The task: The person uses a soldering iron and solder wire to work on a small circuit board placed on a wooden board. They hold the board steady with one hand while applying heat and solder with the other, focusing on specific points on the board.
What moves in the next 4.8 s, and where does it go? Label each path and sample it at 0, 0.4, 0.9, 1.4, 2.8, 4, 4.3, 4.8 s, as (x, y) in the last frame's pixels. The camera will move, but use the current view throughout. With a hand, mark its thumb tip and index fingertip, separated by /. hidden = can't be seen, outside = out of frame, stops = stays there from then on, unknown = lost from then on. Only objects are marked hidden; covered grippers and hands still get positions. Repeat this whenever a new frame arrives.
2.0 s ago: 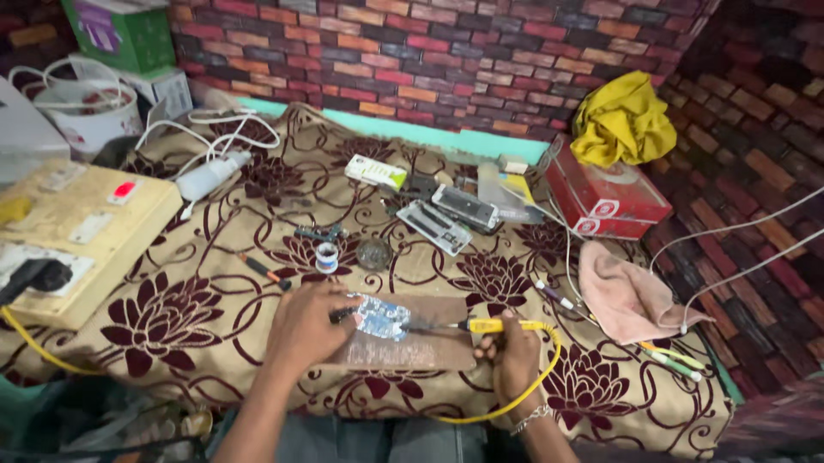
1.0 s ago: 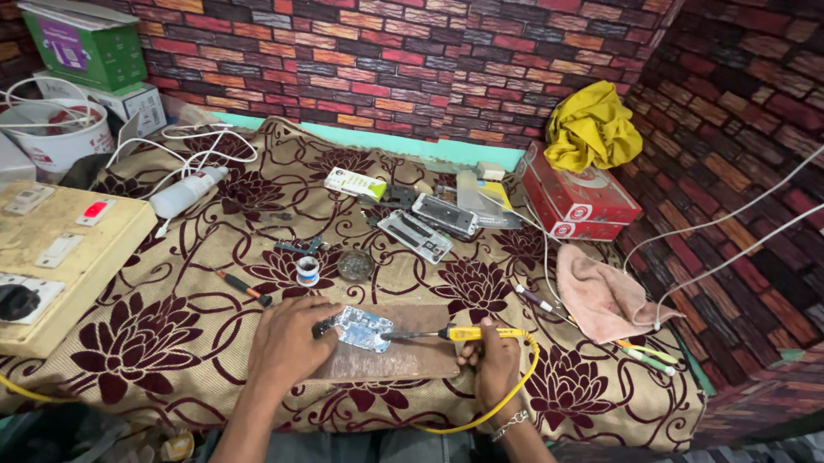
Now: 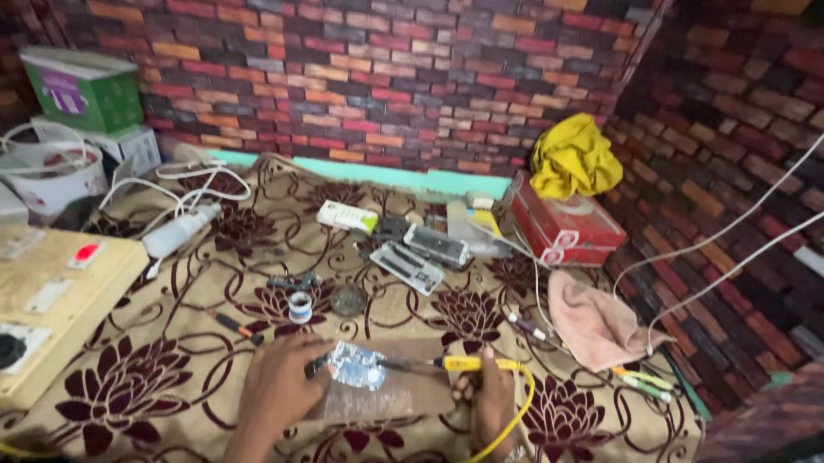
small blue circuit board: (357, 367) (385, 365) (382, 369) (368, 355) (386, 354) (408, 365) (408, 367) (416, 369)
yellow soldering iron: (456, 364) (480, 363) (480, 365) (465, 354) (479, 357) (496, 362) (497, 365) (506, 372)
left hand: (328, 368)/(331, 340) (363, 370)/(362, 328) (368, 388)/(357, 340) (359, 376)/(347, 341) (378, 376)/(364, 339) (399, 385)/(385, 350) (401, 387)/(387, 352) (408, 389)/(396, 352)
right hand: (490, 348)/(465, 369) (513, 351)/(487, 365) (514, 355)/(487, 367) (492, 347)/(479, 357) (501, 350)/(494, 357) (520, 357)/(510, 362) (520, 359)/(510, 365) (529, 360)/(519, 369)

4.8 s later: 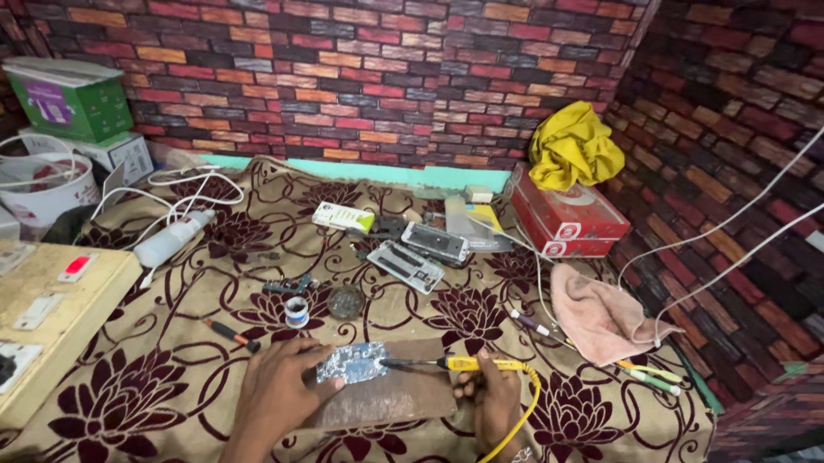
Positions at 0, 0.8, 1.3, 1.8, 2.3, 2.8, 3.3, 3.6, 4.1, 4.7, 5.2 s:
small blue circuit board: (353, 364) (370, 382) (375, 390) (386, 396) (394, 397) (391, 399) (397, 404) (397, 404) (393, 401) (394, 410) (402, 422)
yellow soldering iron: (458, 364) (470, 385) (474, 388) (484, 392) (491, 394) (487, 394) (489, 395) (488, 400) (486, 398) (486, 408) (490, 415)
left hand: (340, 386)/(331, 346) (354, 404)/(347, 360) (356, 414)/(351, 364) (365, 419)/(362, 373) (375, 416)/(371, 375) (373, 419)/(371, 377) (377, 424)/(377, 384) (378, 426)/(376, 386) (374, 425)/(374, 384) (367, 417)/(362, 387) (375, 423)/(370, 400)
right hand: (483, 350)/(473, 361) (492, 374)/(481, 383) (498, 380)/(486, 388) (515, 387)/(500, 387) (522, 383)/(502, 390) (518, 382)/(497, 389) (522, 385)/(499, 394) (519, 386)/(495, 399) (518, 386)/(494, 396) (517, 394)/(493, 409) (521, 405)/(498, 421)

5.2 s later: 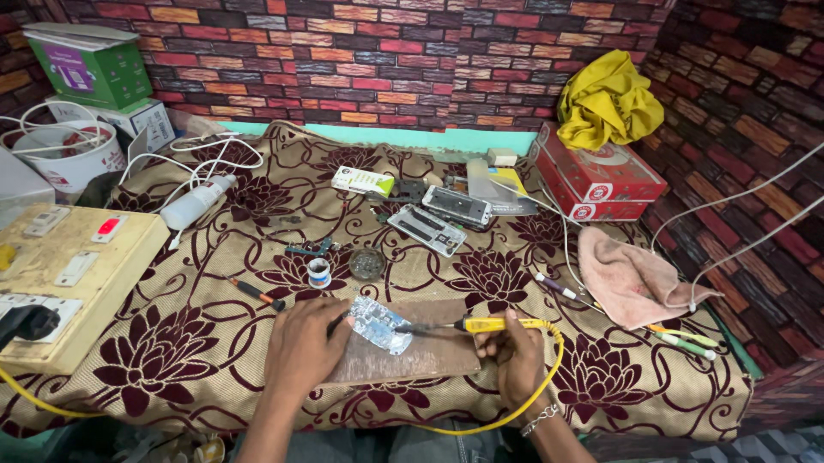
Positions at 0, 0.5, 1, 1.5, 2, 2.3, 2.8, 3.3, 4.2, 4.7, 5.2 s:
small blue circuit board: (380, 325) (385, 341) (403, 357) (418, 353) (429, 357) (428, 350) (432, 353) (433, 364) (405, 378) (421, 382) (444, 371)
yellow soldering iron: (478, 324) (479, 345) (489, 350) (509, 347) (522, 362) (521, 357) (527, 357) (523, 363) (532, 363) (534, 363) (539, 359)
left hand: (349, 324)/(346, 303) (356, 332)/(357, 315) (377, 357)/(361, 341) (393, 362)/(380, 326) (401, 352)/(388, 330) (401, 349)/(389, 329) (404, 353)/(392, 334) (405, 354)/(400, 336) (390, 359)/(398, 334) (406, 357)/(404, 341) (416, 361)/(394, 380)
right hand: (511, 313)/(486, 330) (510, 326)/(490, 343) (519, 335)/(504, 351) (541, 337)/(520, 340) (555, 348)/(534, 354) (554, 346)/(534, 348) (560, 346)/(538, 348) (555, 348)/(535, 348) (562, 350)/(543, 350) (562, 350)/(545, 352) (577, 350)/(548, 354)

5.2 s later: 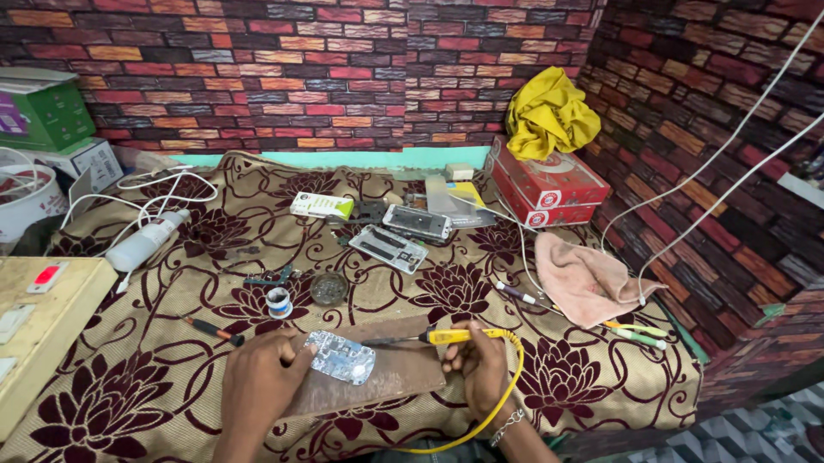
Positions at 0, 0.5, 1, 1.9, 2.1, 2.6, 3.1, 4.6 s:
small blue circuit board: (341, 358) (341, 367) (350, 364) (357, 355) (359, 352) (356, 349) (362, 349) (391, 356)
yellow soldering iron: (442, 337) (437, 351) (443, 346) (446, 340) (446, 340) (445, 347) (462, 342) (480, 343)
left hand: (310, 350)/(285, 371) (315, 355)/(307, 337) (326, 361)/(308, 355) (335, 386)/(324, 343) (336, 381)/(323, 342) (323, 371)/(320, 335) (329, 371)/(326, 332) (415, 367)/(380, 306)
right hand: (476, 323)/(451, 331) (468, 325)/(448, 349) (473, 329)/(455, 359) (475, 331)/(465, 319) (476, 334)/(465, 322) (473, 340)/(462, 329) (498, 333)/(483, 318) (500, 320)/(500, 296)

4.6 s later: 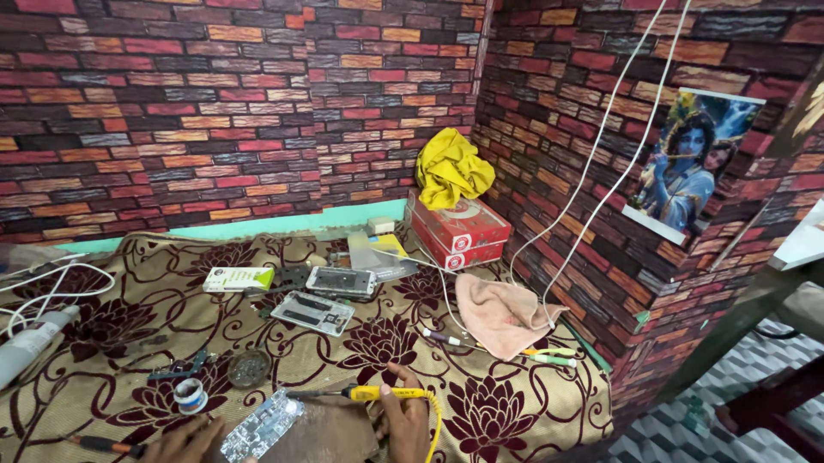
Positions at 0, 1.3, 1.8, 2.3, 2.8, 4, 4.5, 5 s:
small blue circuit board: (263, 427) (253, 424) (253, 426) (253, 428) (254, 426) (232, 439) (228, 443) (226, 444)
yellow soldering iron: (362, 392) (357, 390) (357, 391) (358, 393) (359, 394) (347, 401) stops
left hand: (290, 434)/(252, 372) (245, 453)/(230, 394) (242, 457)/(230, 403) (243, 459)/(233, 401) (234, 461)/(224, 404) outside/(196, 426) outside/(191, 431) outside/(190, 433)
right hand: (378, 364)/(382, 339) (375, 369)/(377, 348) (376, 374)/(378, 354) (378, 379)/(380, 357) (382, 384)/(382, 364) (371, 393)/(373, 372) (368, 397)/(370, 375) (366, 397)/(368, 375)

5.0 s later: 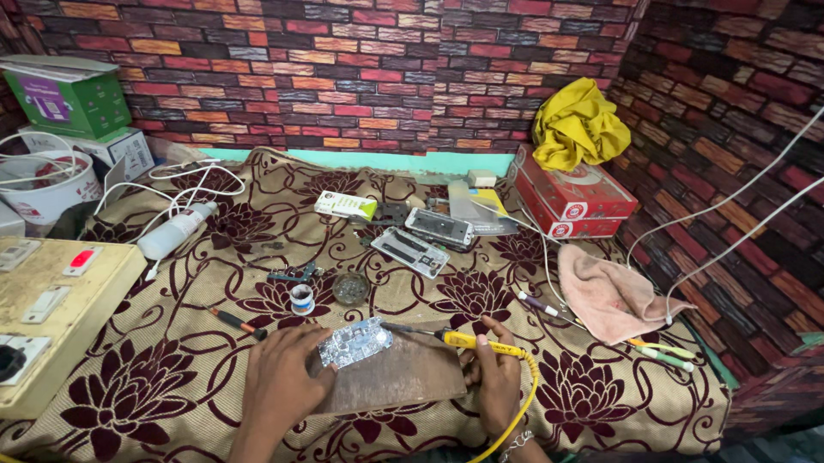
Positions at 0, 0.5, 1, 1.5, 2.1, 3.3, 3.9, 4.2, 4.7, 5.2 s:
left hand: (334, 372)/(328, 327) (331, 374)/(326, 327) (334, 380)/(328, 334) (333, 381)/(328, 333) (334, 382)/(330, 336) (341, 381)/(336, 336) stops

